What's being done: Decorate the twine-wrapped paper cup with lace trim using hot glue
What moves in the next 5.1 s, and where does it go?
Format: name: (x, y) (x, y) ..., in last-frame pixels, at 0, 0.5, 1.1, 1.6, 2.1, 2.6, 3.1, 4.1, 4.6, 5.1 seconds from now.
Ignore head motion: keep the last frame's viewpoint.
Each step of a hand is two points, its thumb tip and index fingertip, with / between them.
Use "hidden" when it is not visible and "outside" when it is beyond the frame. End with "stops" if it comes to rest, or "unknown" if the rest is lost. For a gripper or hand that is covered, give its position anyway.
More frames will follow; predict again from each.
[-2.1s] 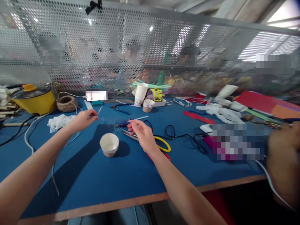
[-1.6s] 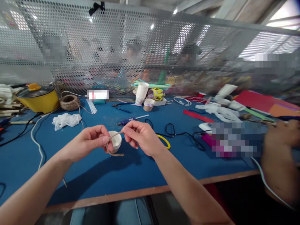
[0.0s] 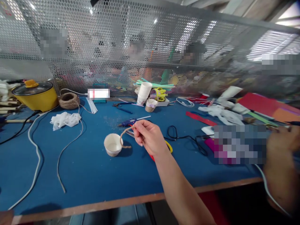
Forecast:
short piece of twine: (121, 137) (101, 146) (92, 128) (98, 132) (101, 134) stops
blue hot glue gun: (129, 122) (129, 122) (132, 124) (138, 115) (136, 139) (137, 138) (136, 140) (139, 138) (138, 138) (137, 141)
right hand: (135, 122)/(135, 129) (116, 130)/(118, 137) (132, 125)/(133, 122) (135, 121)/(136, 124) (129, 143)/(131, 142) (129, 141)/(131, 140) (129, 143)/(131, 139) (130, 140)/(132, 141) (130, 141)/(132, 140) (128, 142)/(131, 143)

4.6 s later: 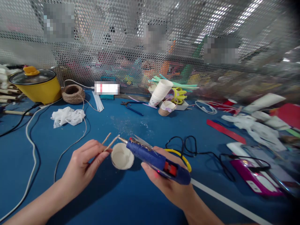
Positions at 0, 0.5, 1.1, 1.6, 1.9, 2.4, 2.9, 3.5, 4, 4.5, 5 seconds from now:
short piece of twine: (106, 148) (106, 149) (106, 149) (106, 149) (106, 149) (106, 149) (98, 144) (103, 150) (98, 144) (95, 150) (100, 149)
blue hot glue gun: (157, 161) (155, 165) (156, 164) (159, 161) (156, 165) (155, 165) (158, 162) (161, 163) (159, 160) (165, 158) (158, 166)
left hand: (106, 152)/(112, 155) (106, 152)/(112, 156) (105, 152)/(111, 155) (105, 153)/(111, 156) (106, 152)/(111, 156) (105, 153)/(111, 156) (100, 147)/(108, 150) (106, 151)/(112, 158) (101, 146)/(108, 153) (96, 136)/(100, 142) (97, 140)/(103, 142)

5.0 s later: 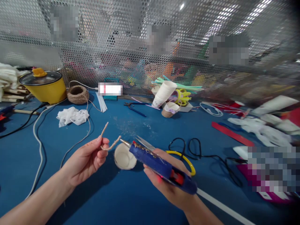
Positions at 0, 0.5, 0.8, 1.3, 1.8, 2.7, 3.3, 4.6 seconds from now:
blue hot glue gun: (161, 167) (159, 168) (162, 167) (157, 169) (159, 169) (156, 171) stops
right hand: (147, 165)/(150, 166) (146, 166)/(151, 169) (146, 165)/(150, 166) (143, 168)/(148, 169) (145, 167)/(149, 167) (143, 168)/(148, 170) (146, 167)/(150, 169) (143, 170)/(149, 172)

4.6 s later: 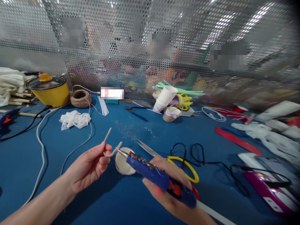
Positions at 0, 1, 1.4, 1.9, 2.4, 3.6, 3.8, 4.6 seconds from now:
short piece of twine: (106, 154) (108, 157) (108, 158) (103, 149) (104, 150) (127, 172) (130, 153) (126, 146)
blue hot glue gun: (159, 178) (167, 173) (164, 173) (162, 148) (157, 130) hidden hidden (166, 148)
left hand: (103, 146)/(108, 149) (105, 148)/(110, 151) (106, 148)/(111, 151) (104, 141)/(107, 144) (108, 144)/(110, 143) (137, 168)/(132, 165) (128, 160)/(126, 155) (119, 155)/(118, 154)
right hand: (145, 176)/(150, 178) (150, 170)/(153, 169) (149, 173)/(151, 171) (151, 161)/(146, 157) (154, 132)/(153, 132) (143, 161)/(139, 165) (141, 156)/(136, 159) (131, 150)/(130, 149)

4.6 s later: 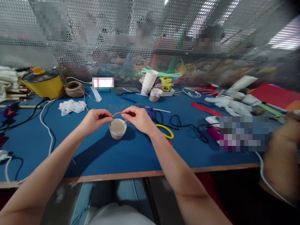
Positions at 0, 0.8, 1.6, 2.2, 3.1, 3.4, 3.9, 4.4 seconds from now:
left hand: (113, 119)/(112, 120) (114, 120)/(113, 121) (113, 122)/(112, 123) (113, 122)/(112, 123) (115, 138)/(118, 118) (119, 136)/(117, 118) (122, 135)/(116, 119) (123, 135)/(114, 123)
right hand: (122, 115)/(121, 115) (121, 116)/(121, 117) (121, 118)/(120, 119) (121, 117)/(120, 119) (123, 119)/(119, 117) (125, 122)/(125, 118) (120, 131)/(118, 119) (115, 118)/(115, 116)

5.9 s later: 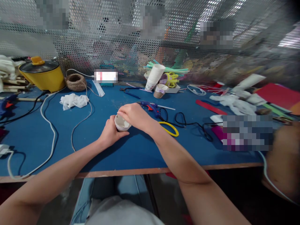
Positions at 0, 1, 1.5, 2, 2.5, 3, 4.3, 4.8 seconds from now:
short piece of twine: (117, 115) (121, 112) (120, 112) (124, 114) (123, 112) (116, 118) (124, 113) (124, 120)
right hand: (119, 112)/(119, 116) (128, 121)/(131, 125) (129, 121)/(132, 125) (126, 133)/(128, 121) (129, 124)/(126, 110) (116, 117)/(117, 122) (128, 105)/(126, 103) (129, 123)/(128, 116)

